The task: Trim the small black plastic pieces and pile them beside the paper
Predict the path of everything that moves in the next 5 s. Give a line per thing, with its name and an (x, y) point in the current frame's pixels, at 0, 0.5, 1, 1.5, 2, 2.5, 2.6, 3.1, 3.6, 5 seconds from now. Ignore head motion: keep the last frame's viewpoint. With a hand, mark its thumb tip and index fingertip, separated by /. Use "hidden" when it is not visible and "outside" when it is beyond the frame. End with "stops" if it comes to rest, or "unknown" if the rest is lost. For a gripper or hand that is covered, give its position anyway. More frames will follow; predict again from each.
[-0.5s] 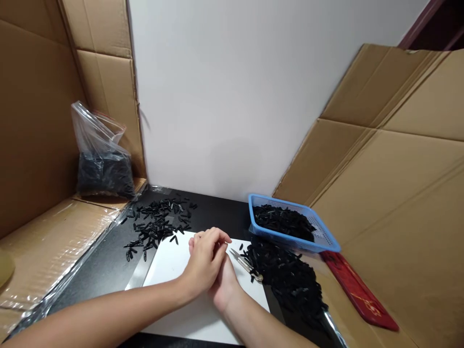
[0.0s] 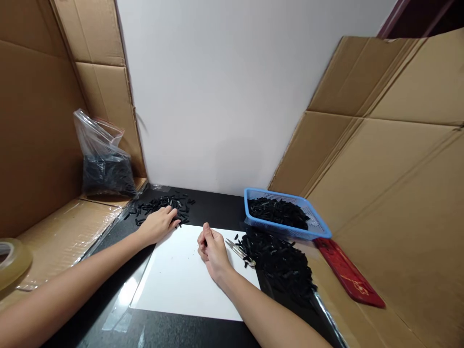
handful of small black plastic pieces: (168, 213) (178, 216) (189, 240) (186, 235) (195, 241) (198, 241) (198, 241) (198, 243) (198, 232) (192, 234)
left hand: (180, 221)/(176, 223) (189, 201)/(189, 213) (201, 219)/(207, 224) (200, 216)/(191, 231) (208, 228)/(205, 237) (207, 225)/(207, 238) (208, 225)/(207, 239) (208, 226)/(208, 239) (211, 232)/(209, 234) (199, 219)/(202, 229)
right hand: (204, 222)/(202, 241) (219, 215)/(213, 234) (185, 213)/(190, 230) (217, 225)/(212, 230) (214, 232)/(211, 232) (212, 231)/(212, 231) (212, 232)/(211, 231) (212, 229)/(213, 232) (215, 226)/(216, 232) (209, 233)/(208, 235)

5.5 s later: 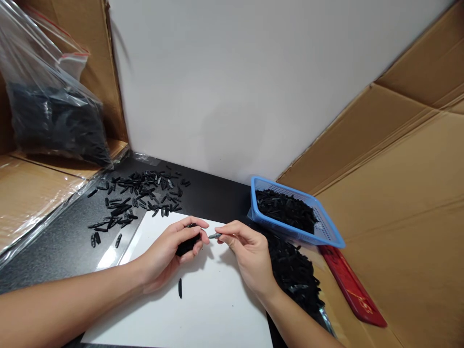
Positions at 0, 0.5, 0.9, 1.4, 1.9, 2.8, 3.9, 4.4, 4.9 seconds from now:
left hand: (204, 226)/(208, 227) (208, 239)/(208, 233) (208, 240)/(210, 240) (213, 239)/(211, 231) (214, 242)/(206, 237) (210, 232)/(209, 233) (208, 244)/(206, 234) (215, 236)/(206, 235) (216, 245)/(206, 238)
right hand: (220, 233)/(215, 232) (221, 232)/(217, 234) (219, 233)/(214, 234) (219, 232)/(217, 240) (225, 228)/(224, 233) (224, 230)/(223, 232) (219, 228)/(219, 234) (222, 229)/(219, 230) (213, 232)/(218, 242)

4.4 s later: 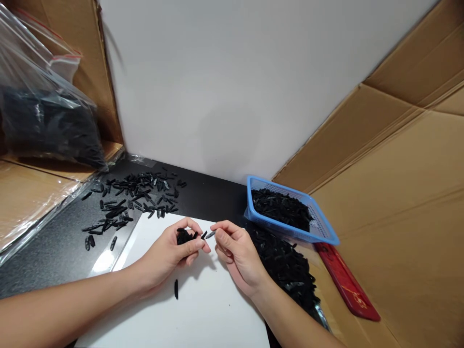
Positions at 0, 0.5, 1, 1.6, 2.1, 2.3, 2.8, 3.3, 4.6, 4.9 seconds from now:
handful of small black plastic pieces: (185, 237) (186, 240) (185, 237) (185, 242) (187, 241) (187, 239) (189, 241) (188, 250) stops
left hand: (209, 236)/(201, 235) (210, 246)/(201, 238) (207, 236)/(204, 241) (209, 244)/(211, 230) (205, 248)/(210, 231) (208, 243)/(209, 230) (211, 241)/(216, 229) (207, 230)/(217, 233) (206, 233)/(201, 249) (205, 232)/(206, 240)
right hand: (215, 229)/(214, 230) (207, 233)/(213, 242) (213, 230)/(209, 230) (200, 238)/(205, 245) (213, 227)/(213, 235) (214, 228)/(210, 228) (207, 232)/(206, 238) (201, 241)/(200, 242) (205, 236)/(206, 238) (212, 229)/(206, 235)

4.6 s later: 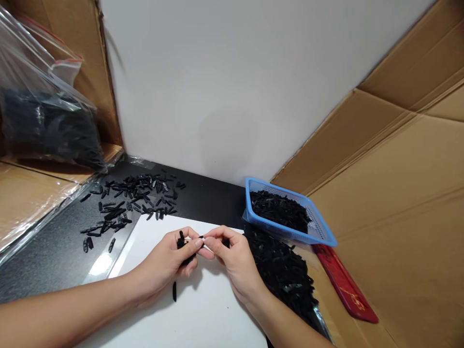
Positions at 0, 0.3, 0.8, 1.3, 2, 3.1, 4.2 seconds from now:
handful of small black plastic pieces: (185, 249) (185, 252) (185, 255) (188, 261) (188, 261) (178, 245) (181, 239)
left hand: (205, 235)/(200, 251) (204, 234)/(204, 242) (211, 242)/(200, 254) (207, 240)/(212, 248) (215, 252)/(209, 265) (202, 228)/(205, 236) (193, 223)/(196, 222)
right hand: (204, 238)/(205, 240) (211, 230)/(205, 237) (207, 232)/(211, 242) (214, 231)/(218, 239) (206, 237)/(202, 238) (202, 238)/(205, 245) (200, 236)/(202, 246)

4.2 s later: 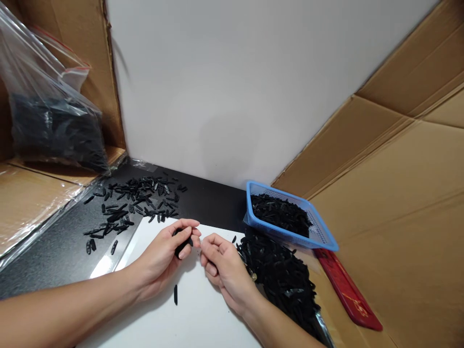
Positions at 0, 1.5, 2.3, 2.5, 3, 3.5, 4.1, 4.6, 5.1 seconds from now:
handful of small black plastic pieces: (183, 242) (181, 241) (184, 242) (182, 242) (180, 244) (188, 256) (193, 256) (194, 261) (195, 252)
left hand: (195, 225)/(198, 224) (198, 225)/(202, 230) (205, 235)/(208, 229) (205, 235)/(208, 230) (204, 237)/(204, 237) (204, 241)/(211, 238) (215, 243)/(211, 262) (211, 245)/(213, 228) (213, 259)/(217, 236)
right hand: (202, 238)/(204, 249) (215, 230)/(214, 233) (211, 234)/(210, 238) (215, 237)/(215, 246) (215, 233)/(211, 241) (216, 239)/(208, 239) (219, 239)/(211, 242) (217, 233)/(213, 245) (220, 237)/(221, 247)

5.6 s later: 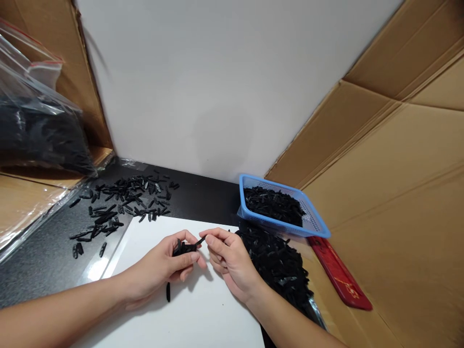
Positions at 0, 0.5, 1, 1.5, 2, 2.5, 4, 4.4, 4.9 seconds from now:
handful of small black plastic pieces: (183, 249) (180, 250) (177, 248) (177, 249) (174, 245) (175, 247) (184, 263) (183, 257) (181, 253)
left hand: (205, 250)/(201, 253) (204, 252)/(198, 250) (202, 244)/(190, 252) (194, 231)/(197, 248) (196, 234)/(190, 251) (200, 242)/(194, 253) (204, 252)/(203, 268) (207, 248)/(200, 260) (199, 245)/(203, 239)
right hand: (206, 236)/(201, 237) (213, 230)/(212, 244) (196, 241)/(201, 250) (204, 237)/(201, 237) (210, 231)/(212, 249) (201, 238)/(205, 247) (207, 235)/(205, 236) (206, 237)/(204, 238) (242, 228)/(241, 240)

